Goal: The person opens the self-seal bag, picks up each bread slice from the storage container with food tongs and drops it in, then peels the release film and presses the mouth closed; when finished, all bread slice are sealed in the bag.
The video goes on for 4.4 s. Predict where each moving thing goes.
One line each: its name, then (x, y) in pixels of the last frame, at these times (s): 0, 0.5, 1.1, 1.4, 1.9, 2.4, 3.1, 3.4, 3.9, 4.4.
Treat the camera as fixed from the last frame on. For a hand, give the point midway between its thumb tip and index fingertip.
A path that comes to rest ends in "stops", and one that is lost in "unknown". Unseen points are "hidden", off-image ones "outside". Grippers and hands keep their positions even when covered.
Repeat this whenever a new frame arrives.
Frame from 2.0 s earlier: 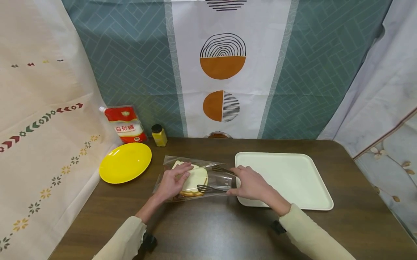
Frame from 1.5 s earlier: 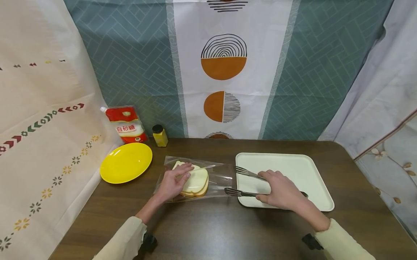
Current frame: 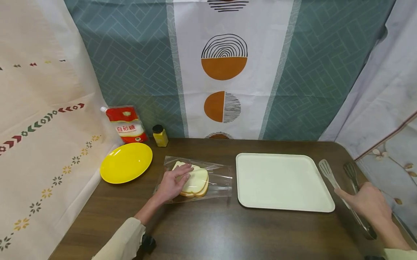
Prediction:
right hand: (348, 192) (348, 195) (349, 197) (351, 196) (350, 196) (350, 190) (223, 217) (209, 206) (210, 197) (212, 199)

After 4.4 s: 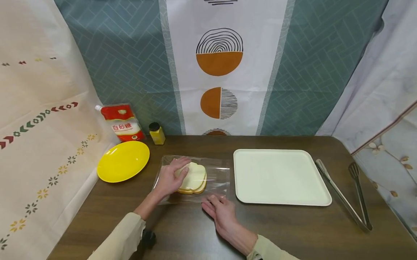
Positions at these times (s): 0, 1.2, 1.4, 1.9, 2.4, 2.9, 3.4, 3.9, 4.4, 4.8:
clear self-seal bag with bread slices: (195, 178) (198, 179) (198, 179) (198, 180) (197, 179) (198, 183) (201, 190) (208, 179) (213, 180) (218, 195)
left hand: (188, 165) (216, 161) (217, 163) (214, 159) (208, 152) (195, 148) (180, 156) (169, 160) (172, 157) (177, 175)
right hand: (210, 196) (207, 196) (209, 196) (208, 197) (218, 192) (230, 181) (235, 177) (245, 162) (254, 151) (258, 166)

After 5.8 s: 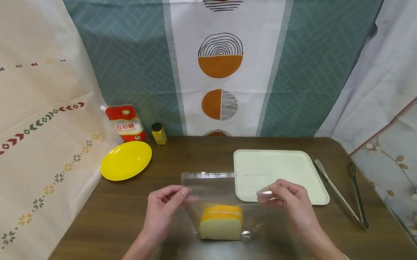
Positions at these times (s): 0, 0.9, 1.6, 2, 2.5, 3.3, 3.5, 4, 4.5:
thin clear release film strip: hidden hidden hidden hidden hidden hidden hidden (220, 178) (205, 175)
right hand: (265, 190) (265, 187) (192, 185) (189, 184) (185, 185) (189, 185) (191, 185) (193, 181) (209, 166)

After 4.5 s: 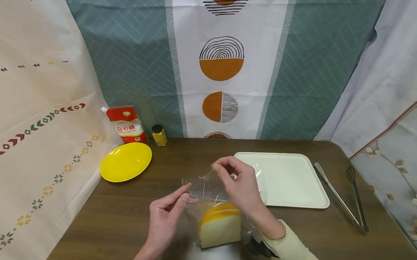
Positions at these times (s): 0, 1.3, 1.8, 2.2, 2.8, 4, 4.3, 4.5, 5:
thin clear release film strip: (206, 177) (210, 179) (223, 180) (243, 174) (278, 164) (300, 209) (292, 219) (290, 222) (292, 230)
right hand: (210, 168) (217, 173) (249, 162) (280, 153) (320, 147) (328, 193) (319, 206) (317, 213) (319, 220)

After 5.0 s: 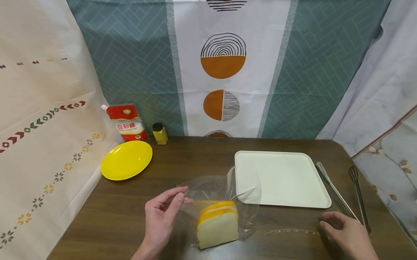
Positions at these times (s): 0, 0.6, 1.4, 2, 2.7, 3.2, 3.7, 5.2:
left hand: (183, 193) (183, 193) (182, 185) (181, 184) (180, 188) (180, 187) (181, 188) (184, 186)
right hand: (321, 220) (271, 181) (261, 177) (262, 177) (264, 184) stops

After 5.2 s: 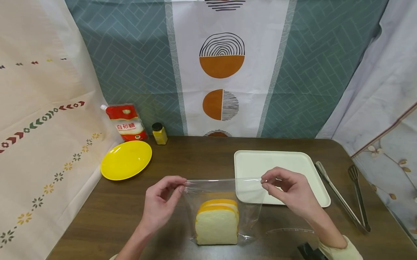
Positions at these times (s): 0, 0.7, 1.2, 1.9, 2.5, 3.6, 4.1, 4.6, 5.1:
left hand: (183, 186) (184, 186) (183, 184) (186, 188) (188, 194) (184, 197) stops
right hand: (262, 185) (262, 186) (263, 183) (200, 193) (191, 197) (214, 196) (225, 197) (237, 197) (247, 195)

